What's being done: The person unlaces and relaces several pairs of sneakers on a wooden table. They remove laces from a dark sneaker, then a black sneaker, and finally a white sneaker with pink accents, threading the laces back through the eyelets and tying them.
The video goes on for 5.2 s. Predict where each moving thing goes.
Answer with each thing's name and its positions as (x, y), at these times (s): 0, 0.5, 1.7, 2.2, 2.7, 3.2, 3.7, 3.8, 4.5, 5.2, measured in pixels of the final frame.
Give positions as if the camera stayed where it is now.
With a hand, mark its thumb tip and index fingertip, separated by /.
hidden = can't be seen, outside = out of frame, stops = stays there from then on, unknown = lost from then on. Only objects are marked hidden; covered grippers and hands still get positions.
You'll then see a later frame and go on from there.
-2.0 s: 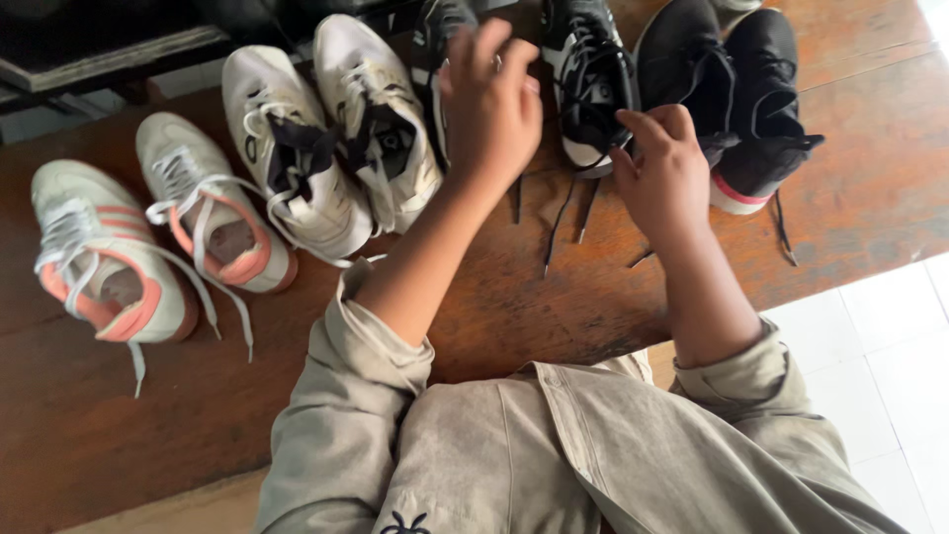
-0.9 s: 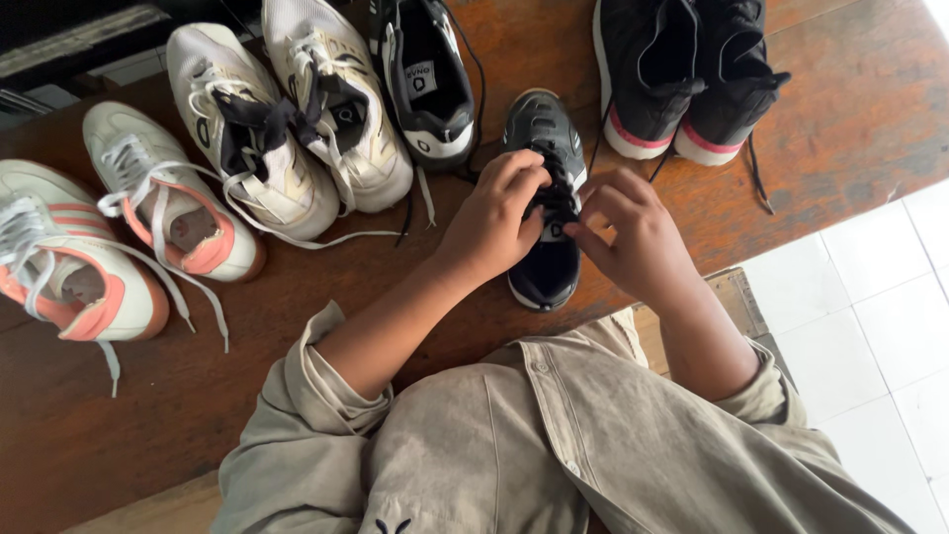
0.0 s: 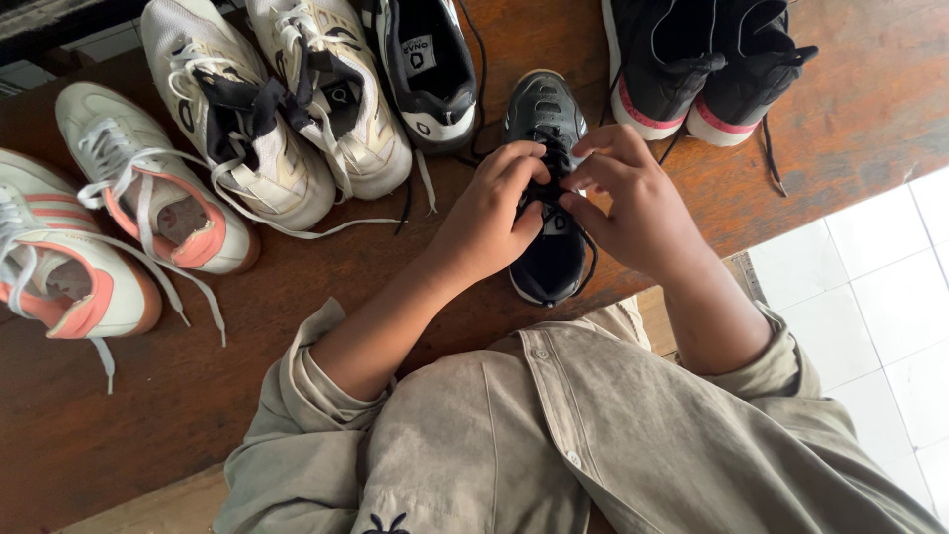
dark grey and white sneaker: (546, 188) (549, 193) (541, 209) (551, 198) (549, 197) (548, 193) (549, 202) (549, 202) (544, 200) (538, 215)
black shoelace: (556, 163) (570, 180) (591, 174) (634, 172) (611, 158) (567, 167) (544, 172) (542, 173) (536, 167) (539, 156)
left hand: (538, 208)/(540, 181) (543, 216)/(544, 187) (610, 199)/(583, 203) (578, 223)/(576, 202) (563, 171)/(563, 161) (535, 208)/(535, 189) (529, 194)/(530, 180) (525, 209)/(526, 196) (532, 171)/(540, 174) (543, 175)/(536, 174)
right hand: (572, 205)/(578, 191) (589, 179)/(587, 187) (574, 223)/(571, 198) (708, 143)/(703, 140) (599, 209)/(623, 144) (665, 157)/(666, 150) (553, 202)/(550, 188) (556, 194)/(555, 184) (542, 209)/(552, 187) (540, 212)/(536, 179)

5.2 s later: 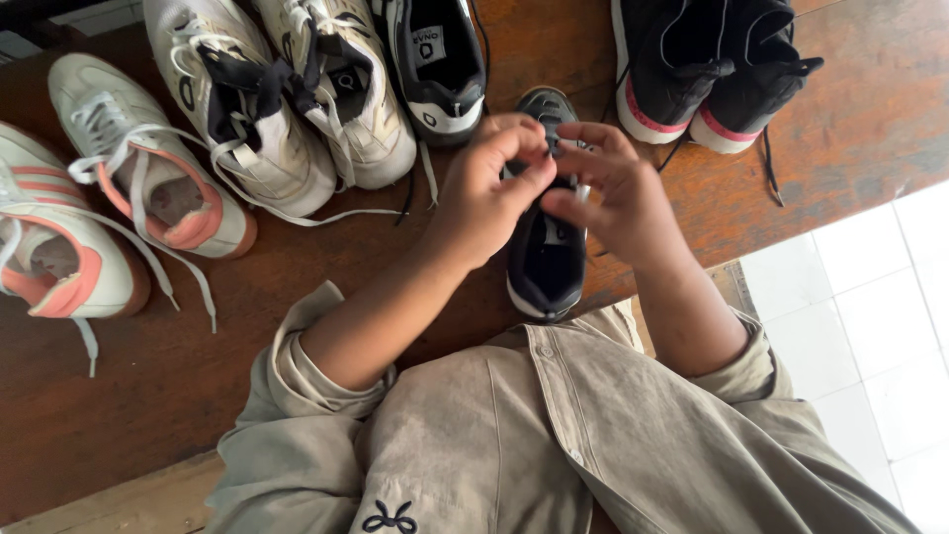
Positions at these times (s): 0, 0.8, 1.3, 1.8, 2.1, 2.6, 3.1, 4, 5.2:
dark grey and white sneaker: (546, 205) (540, 195) (542, 177) (537, 181) (536, 179) (539, 178) (537, 178) (542, 180) (542, 187)
black shoelace: (549, 145) (533, 133) (590, 138) (565, 154) (559, 161) (549, 152) (545, 135) (556, 154) (592, 144)
left hand: (554, 164)/(546, 164) (532, 146)/(521, 159) (519, 194)/(518, 146) (524, 172)/(523, 160) (533, 142)/(526, 144) (535, 144)/(531, 143) (542, 136)/(528, 148) (544, 183)/(532, 155) (591, 182)/(580, 174)
right hand: (548, 202)/(545, 169) (519, 206)/(526, 178) (669, 88)/(663, 109) (636, 165)/(619, 164) (570, 165)/(579, 154) (565, 176)/(564, 156) (556, 166)/(558, 154) (559, 144)/(563, 141) (598, 124)/(609, 91)

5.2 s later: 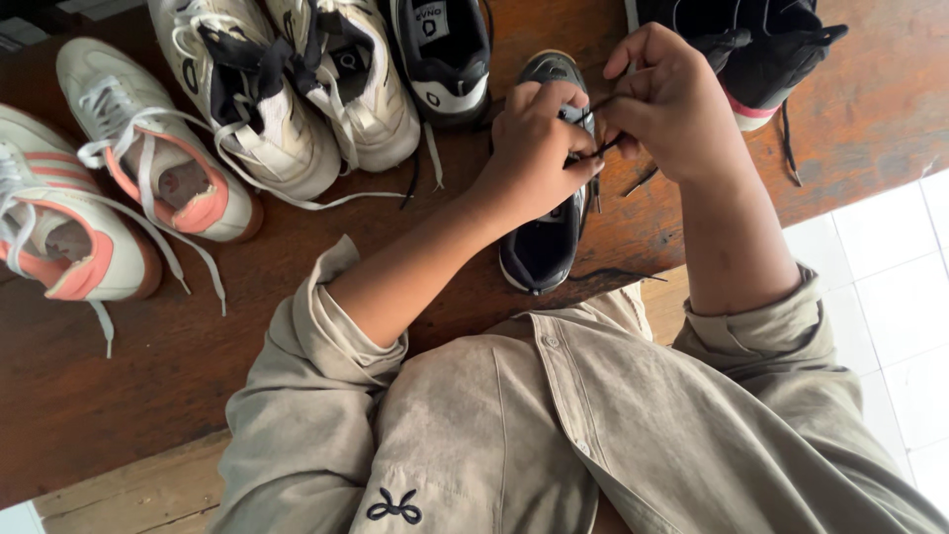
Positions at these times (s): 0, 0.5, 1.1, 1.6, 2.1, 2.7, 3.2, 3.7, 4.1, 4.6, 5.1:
dark grey and white sneaker: (546, 175) (551, 183) (552, 171) (545, 172) (543, 174) (533, 180) (526, 176) (548, 173) (550, 173) (553, 182) (545, 168)
black shoelace: (596, 131) (595, 79) (562, 115) (529, 144) (543, 120) (559, 112) (563, 87) (589, 89) (593, 82) (604, 148) (562, 112)
left hand: (595, 170)/(584, 162) (626, 80)/(610, 72) (537, 163)/(528, 151) (517, 153)/(521, 145) (536, 100)/(537, 99) (544, 160)/(536, 156) (567, 99)/(558, 89) (545, 166)/(537, 132) (540, 165)/(533, 133) (543, 147)/(542, 145) (535, 122)/(534, 122)
right hand: (601, 109)/(613, 74) (599, 121)/(592, 131) (596, 124)/(584, 112) (548, 149)/(543, 140) (552, 137)/(556, 131) (567, 115)/(553, 112) (552, 117)/(554, 137) (614, 74)/(595, 88) outside (675, 107)/(665, 102) (599, 143)/(594, 140)

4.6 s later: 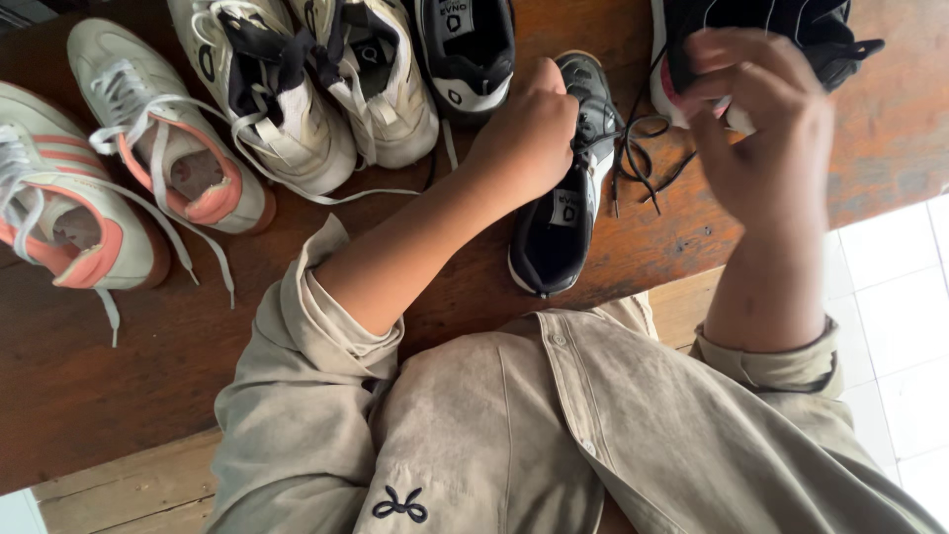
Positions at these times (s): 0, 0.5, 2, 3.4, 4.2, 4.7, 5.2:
dark grey and white sneaker: (565, 174) (558, 159) (561, 175) (549, 177) (549, 175) (545, 177) (555, 178)
black shoelace: (623, 141) (581, 101) (570, 110) (577, 96) (565, 133) (572, 141) (579, 88)
left hand: (557, 137)/(555, 135) (549, 111)/(549, 111) (551, 86)/(545, 78) (595, 17)/(584, 50) (548, 135)/(549, 136) (552, 116)/(547, 96) (590, 138)/(567, 116)
right hand: (700, 99)/(690, 93) (617, 134)/(612, 131) (574, 119)/(577, 113) (548, 120)/(549, 114) (579, 144)/(577, 136) (575, 145)/(574, 133) (586, 68)/(589, 67)

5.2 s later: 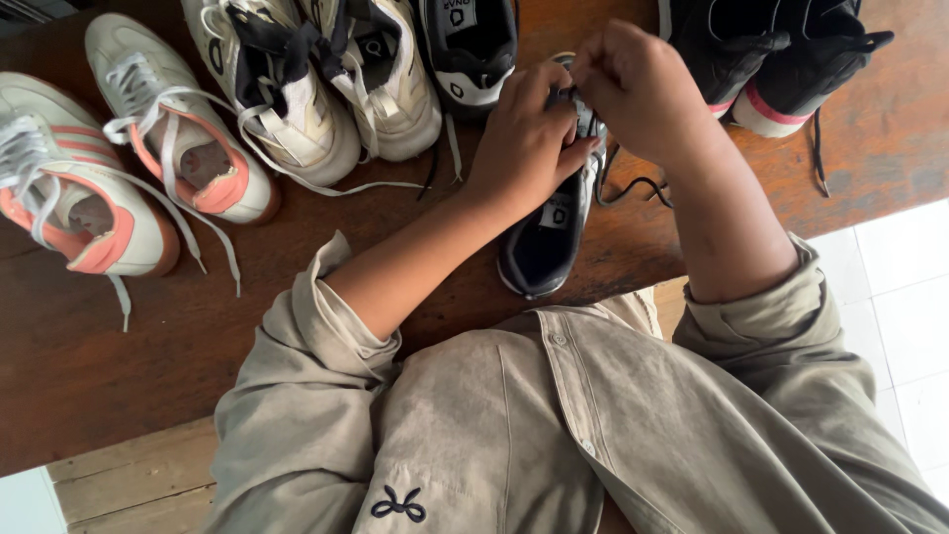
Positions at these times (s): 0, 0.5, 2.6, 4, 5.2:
dark grey and white sneaker: (555, 181) (573, 181) (517, 180) (532, 180) (549, 174)
black shoelace: (575, 92) (586, 84) (508, 87) (559, 137) (620, 80)
left hand: (589, 141)/(566, 119) (574, 50)/(575, 77) (420, 34)/(422, 54) (532, 136)/(543, 110) (597, 125)/(598, 85)
right hand: (584, 73)/(587, 71) (580, 140)/(579, 132) (555, 208)/(541, 137) (580, 142)/(581, 133) (644, 52)/(638, 58)

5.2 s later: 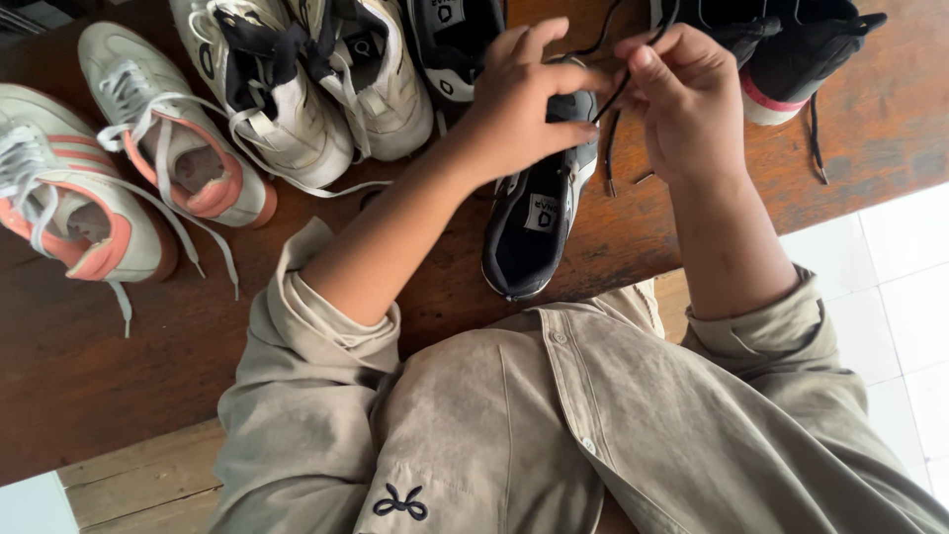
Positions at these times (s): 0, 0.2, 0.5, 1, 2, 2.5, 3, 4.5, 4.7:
dark grey and white sneaker: (544, 178) (541, 178) (535, 176) (542, 181) (534, 189) (531, 189) (542, 177) outside outside
black shoelace: (615, 82) (621, 74) (569, 65) (544, 85) (568, 97) (568, 87) (631, 80) outside outside
black sneaker with pink heel: (709, 22) (709, 22) (709, 22) (709, 22) (709, 22) (709, 22) (709, 22) outside (680, 82)
left hand: (592, 126)/(593, 86) (601, 118)/(586, 102) (569, 7)/(563, 43) (534, 125)/(529, 122) (545, 121)/(534, 119) (564, 96)/(551, 54) (544, 160)/(527, 106) (576, 22)/(594, 9) (638, 105)/(650, 59)
right hand: (639, 52)/(633, 59) (650, 31)/(646, 31) (573, 108)/(557, 93) (568, 120)/(560, 123) (594, 67)/(572, 70) (606, 56)/(585, 72) (827, 13)/(773, 15) (706, 114)/(730, 79) (645, 199)/(645, 179)

